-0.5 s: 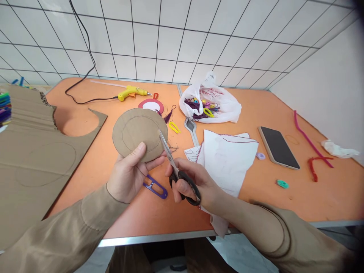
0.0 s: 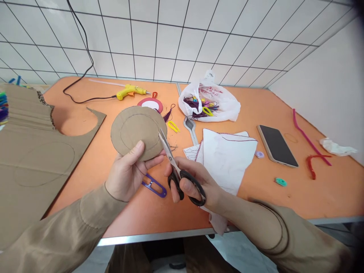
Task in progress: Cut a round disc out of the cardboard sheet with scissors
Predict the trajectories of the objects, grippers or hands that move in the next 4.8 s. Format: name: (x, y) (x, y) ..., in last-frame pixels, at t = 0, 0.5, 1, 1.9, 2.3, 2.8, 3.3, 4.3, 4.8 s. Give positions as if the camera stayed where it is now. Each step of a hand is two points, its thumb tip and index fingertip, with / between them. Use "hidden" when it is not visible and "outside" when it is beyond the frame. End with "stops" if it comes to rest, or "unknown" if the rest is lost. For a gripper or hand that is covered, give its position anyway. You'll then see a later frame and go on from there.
right hand: (181, 182)/(168, 177) (181, 183)/(169, 179) (179, 184)/(168, 177) (177, 181)/(168, 176) (176, 183)/(168, 177) (174, 181)/(168, 175) (180, 180)/(170, 177) (179, 182)/(169, 176) (173, 177)/(170, 175)

